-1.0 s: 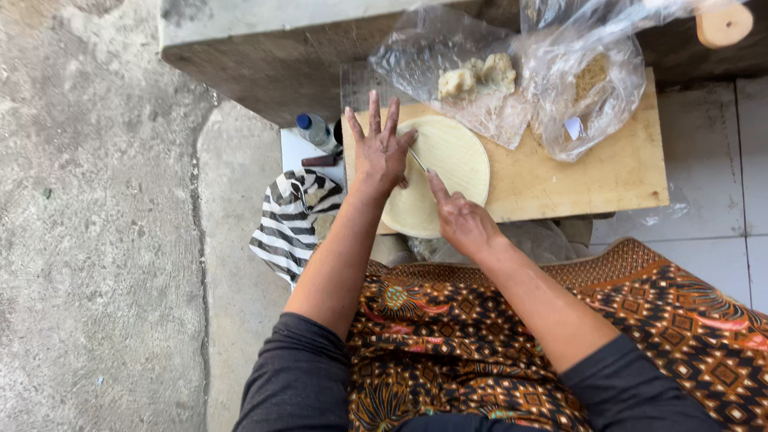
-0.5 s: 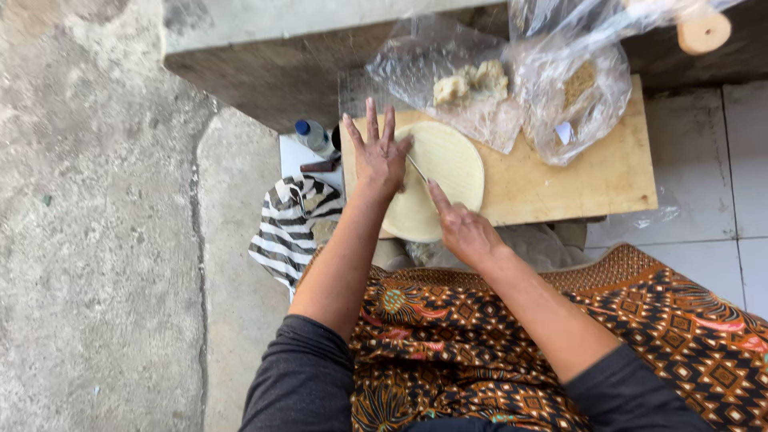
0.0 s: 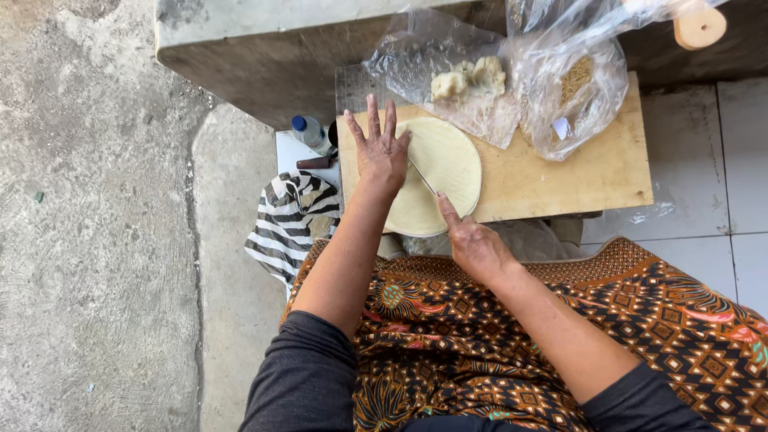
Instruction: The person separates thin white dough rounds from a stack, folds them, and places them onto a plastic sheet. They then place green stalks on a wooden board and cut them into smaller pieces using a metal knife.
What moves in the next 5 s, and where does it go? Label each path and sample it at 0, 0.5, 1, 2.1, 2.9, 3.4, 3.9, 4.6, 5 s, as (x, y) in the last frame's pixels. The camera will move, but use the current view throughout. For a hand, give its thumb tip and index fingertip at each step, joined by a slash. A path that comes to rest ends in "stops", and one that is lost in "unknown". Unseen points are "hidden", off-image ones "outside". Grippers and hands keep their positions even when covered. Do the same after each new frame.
metal knife with dark handle: (433, 192) (433, 198) (440, 212) (447, 211) (455, 221) (455, 223) (457, 219) (460, 232) (463, 234)
left hand: (397, 151)/(406, 134) (402, 146)/(401, 133) (405, 144)/(402, 133) (399, 141)/(402, 128) (391, 165)/(408, 122) (414, 209)/(429, 150) (413, 207)/(429, 150) (411, 208)/(423, 150) (412, 206)/(422, 148)
right hand: (461, 234)/(442, 193) (462, 245)/(448, 203) (467, 253)/(454, 211) (470, 254)/(464, 220) (473, 261)/(477, 226) (468, 249)/(476, 247) (469, 250)/(477, 248) (472, 259)/(481, 256) (486, 274)/(495, 273)

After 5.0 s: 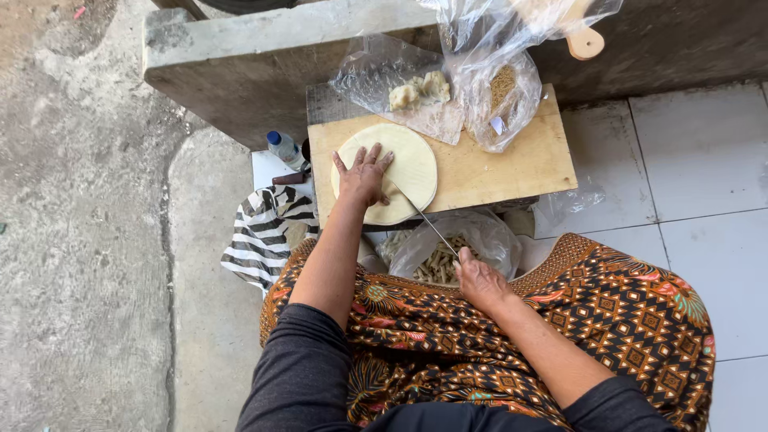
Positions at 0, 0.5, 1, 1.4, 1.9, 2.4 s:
metal knife with dark handle: (436, 230) (441, 233) (431, 188) (384, 174) (380, 179) (381, 180)
left hand: (387, 208)/(393, 155) (388, 209)/(393, 155) (370, 190)/(370, 148) (364, 219)/(356, 166) (360, 176)/(356, 138) (363, 177)/(367, 148)
right hand: (459, 266)/(467, 264) (467, 275)/(476, 270) (444, 221)/(448, 192) (396, 199)/(388, 164) (404, 208)/(387, 168) (408, 212)/(390, 172)

